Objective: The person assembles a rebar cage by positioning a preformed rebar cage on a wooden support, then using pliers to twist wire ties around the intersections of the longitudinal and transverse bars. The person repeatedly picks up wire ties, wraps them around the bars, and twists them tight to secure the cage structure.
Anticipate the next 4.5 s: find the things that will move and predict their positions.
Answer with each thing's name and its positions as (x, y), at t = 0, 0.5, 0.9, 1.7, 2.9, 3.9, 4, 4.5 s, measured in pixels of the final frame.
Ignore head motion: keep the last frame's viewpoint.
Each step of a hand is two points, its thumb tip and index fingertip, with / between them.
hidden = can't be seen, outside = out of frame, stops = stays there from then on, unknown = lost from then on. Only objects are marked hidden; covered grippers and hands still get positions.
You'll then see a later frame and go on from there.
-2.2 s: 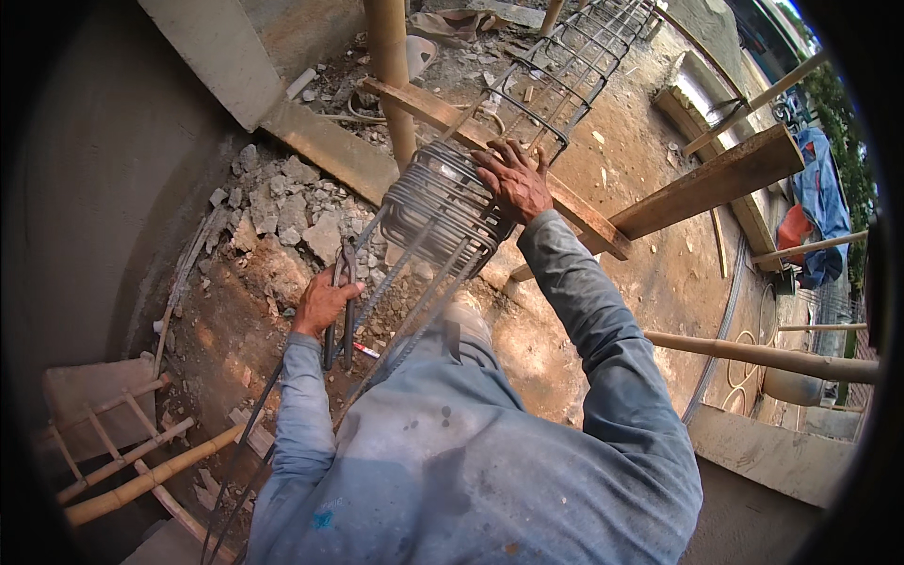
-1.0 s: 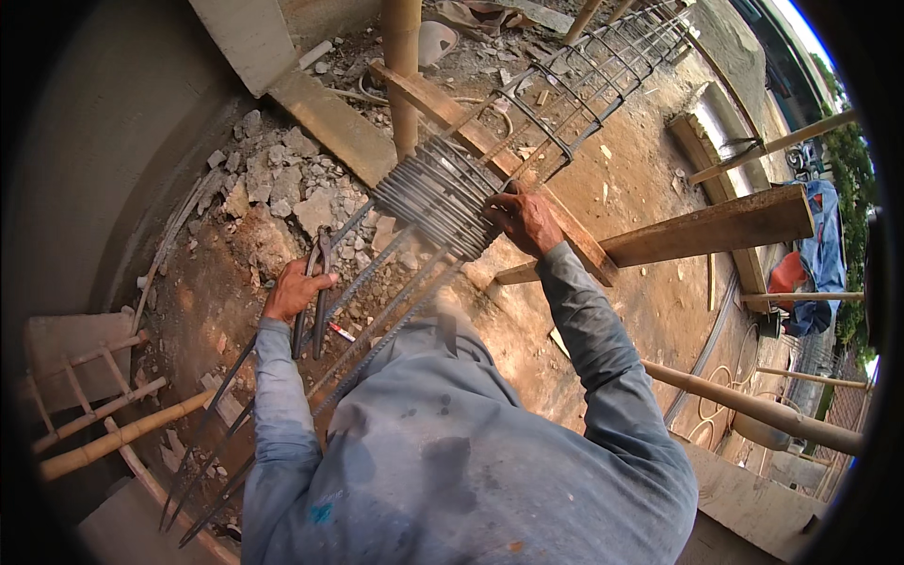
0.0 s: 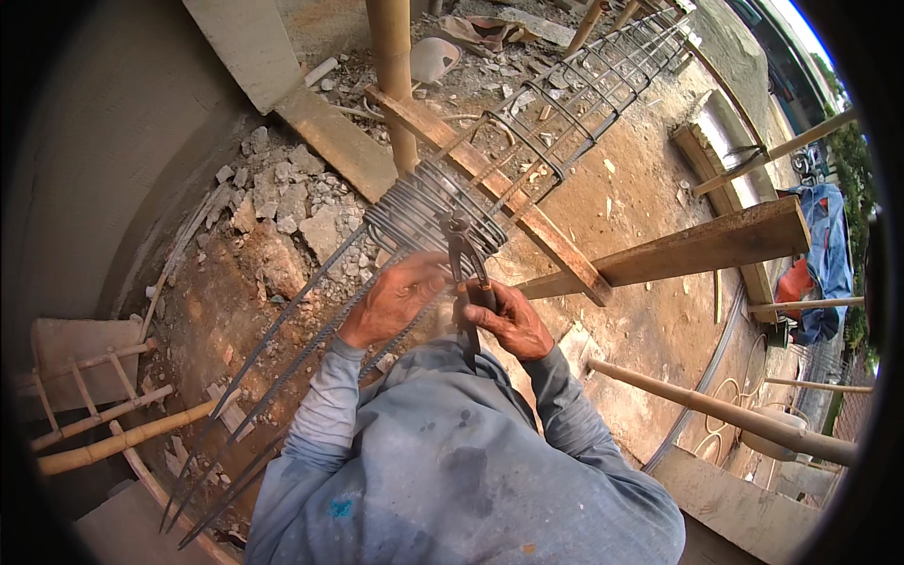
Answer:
steel pincer pliers: (465, 268) (566, 246) (558, 257) (563, 247) stops
left hand: (442, 283)/(449, 279) (383, 256)/(386, 262) (386, 237)/(377, 247) (262, 372)/(261, 384) (348, 301)/(343, 298) (302, 350)/(301, 355) (309, 347)/(306, 351) (390, 246)/(374, 249)
right hand: (467, 308)/(458, 293) (575, 273)/(586, 255) (558, 286)/(584, 250) (430, 261)/(436, 253) (419, 253)/(426, 245) (422, 257)/(417, 244) (435, 237)/(430, 223) (420, 254)/(416, 240)

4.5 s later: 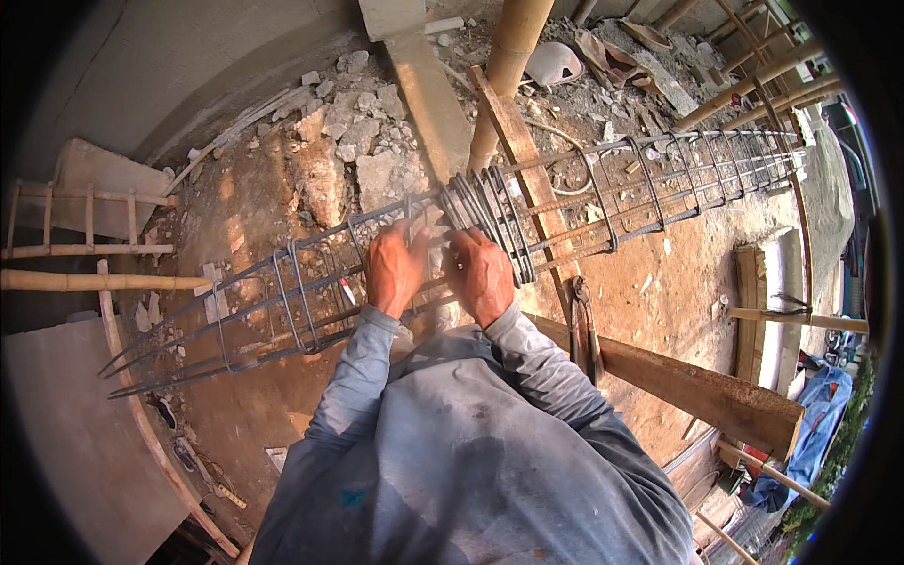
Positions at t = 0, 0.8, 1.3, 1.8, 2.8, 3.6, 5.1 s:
left hand: (424, 232)/(409, 226) (460, 231)/(442, 231) (409, 242)/(390, 248) (370, 254)/(365, 235) (311, 294)/(299, 277) (486, 210)/(486, 215) (480, 228)/(466, 219)
right hand: (447, 255)/(451, 240) (505, 227)/(503, 215) (490, 244)/(495, 236) (460, 248)/(468, 240) (427, 270)/(424, 261) (515, 248)/(519, 243) (524, 232)/(526, 216)

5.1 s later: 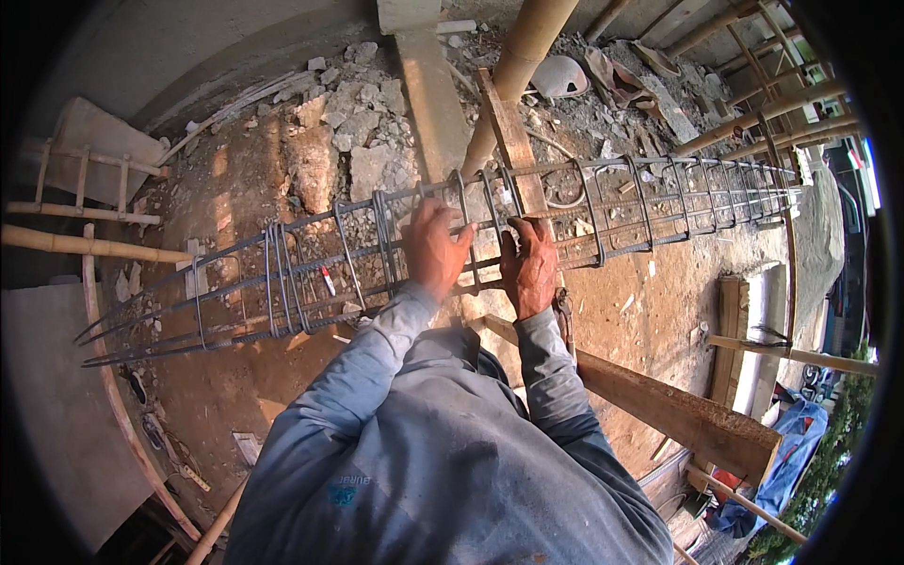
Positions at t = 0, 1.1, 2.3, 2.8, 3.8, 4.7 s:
bunch of steel stirrups: (473, 229) (421, 246) (213, 308) (202, 309) (206, 300) (206, 300)
left hand: (468, 229)/(455, 219) (221, 297)/(217, 289) (203, 311)/(209, 294) (163, 316)/(162, 305) (497, 171)/(487, 160) (499, 175)/(490, 168)
right hand: (512, 239)/(515, 223) (481, 217)/(487, 198) (233, 297)/(234, 278) (247, 295)/(247, 276) (525, 271)/(521, 261) (522, 277)/(525, 266)

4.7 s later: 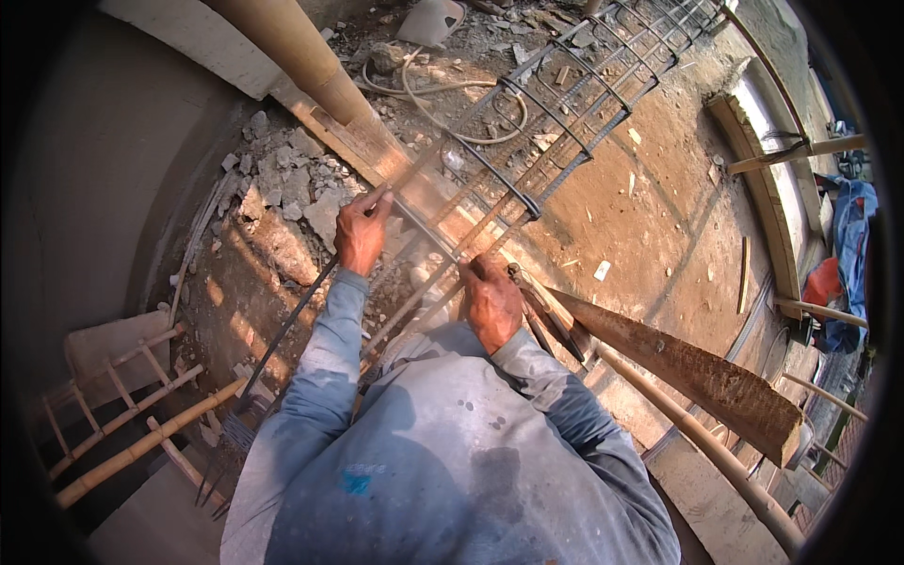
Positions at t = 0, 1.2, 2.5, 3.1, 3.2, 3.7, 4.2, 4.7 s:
steel pincer pliers: (544, 311) (544, 311) (519, 323) (523, 366) (503, 373) (366, 356) (309, 356) (295, 370)
rectangular steel stirrup: (427, 229) (441, 247) (427, 234) stops
thin tie wire: hidden (532, 275) (528, 246) (493, 292) (483, 307) (426, 353) (398, 364) (473, 182)
left hand: (390, 194)/(384, 187) (429, 217)/(410, 193) (508, 296)/(522, 289) (483, 357)/(505, 350) (463, 364)/(483, 360) (348, 372)/(332, 364) (302, 377)/(299, 368) (296, 398)/(296, 399)
right hand: (464, 278)/(463, 264) (543, 286)/(543, 278) (537, 226)/(533, 225) (504, 292)/(498, 293) (486, 304)/(485, 306) (430, 356)/(431, 362) (399, 360)/(407, 365) (479, 184)/(477, 181)

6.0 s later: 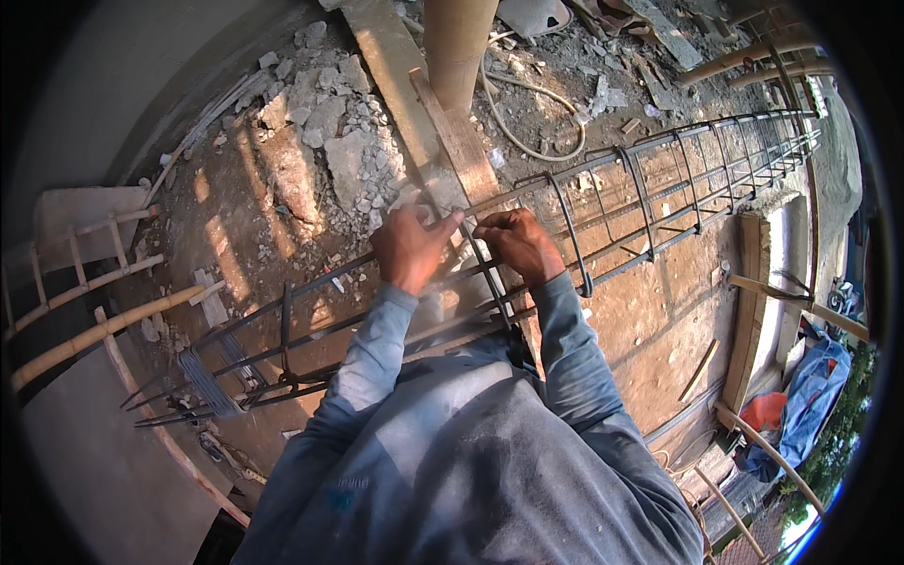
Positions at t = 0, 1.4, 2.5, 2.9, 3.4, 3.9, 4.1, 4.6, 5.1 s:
rectangular steel stirrup: (484, 268) (485, 262) (483, 268) (485, 264) (487, 262) (468, 244) (481, 261) (485, 261) (487, 255)
thin tie wire: (469, 216) (457, 203) (460, 202) (472, 202) (475, 204) (461, 227) (447, 230) (453, 220) (458, 209)
left hand: (461, 219)/(429, 218) (458, 221)/(457, 214) (449, 223)/(448, 218) (462, 235)/(460, 226) (465, 232)/(450, 230) (450, 226)/(450, 184) (455, 226)/(455, 178) (458, 219)/(454, 187) (455, 217)/(461, 178)
right hand: (482, 233)/(478, 233) (425, 183)/(430, 178) (465, 192)/(470, 181) (492, 195)/(492, 180) (482, 222)/(486, 196) (475, 250)/(470, 233) (437, 256)/(436, 233) (451, 241)/(445, 225) (438, 227)/(440, 218)

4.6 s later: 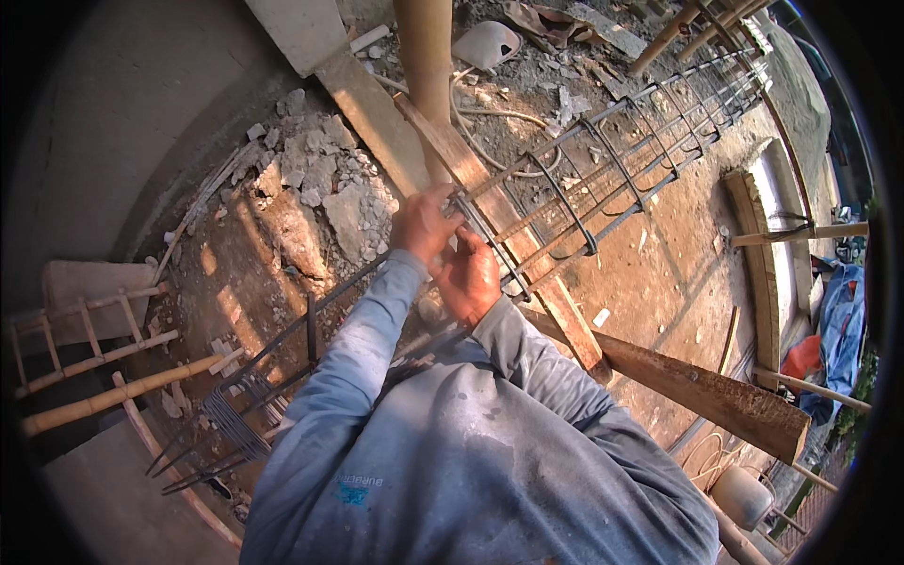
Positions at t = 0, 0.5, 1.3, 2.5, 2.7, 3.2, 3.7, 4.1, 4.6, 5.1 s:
steel pincer pliers: (312, 333) (312, 333) (312, 333) (312, 333) (312, 333) (312, 333) (311, 344) (319, 348) (318, 304) outside
thin tie wire: (455, 215) (457, 206) (457, 205) (479, 181) (466, 184) (442, 171) (463, 190) (471, 178) hidden hidden
left hand: (459, 215)/(450, 188) (456, 216)/(454, 182) (463, 184)/(463, 184) (477, 190)/(472, 179) (473, 186)/(474, 182) (429, 171)/(418, 152) (313, 334)/(299, 320) (326, 344)/(314, 335) (353, 309)/(355, 287) (239, 218)/(114, 180)
right hand: (457, 229)/(449, 217) (443, 222)/(443, 214) (441, 226)/(440, 217) (490, 180)/(487, 181) (472, 186)/(465, 187) (460, 178)/(467, 182) (481, 178)/(460, 187) (471, 182)/(474, 177) (388, 331)/(329, 279) (374, 97)/(338, 21)

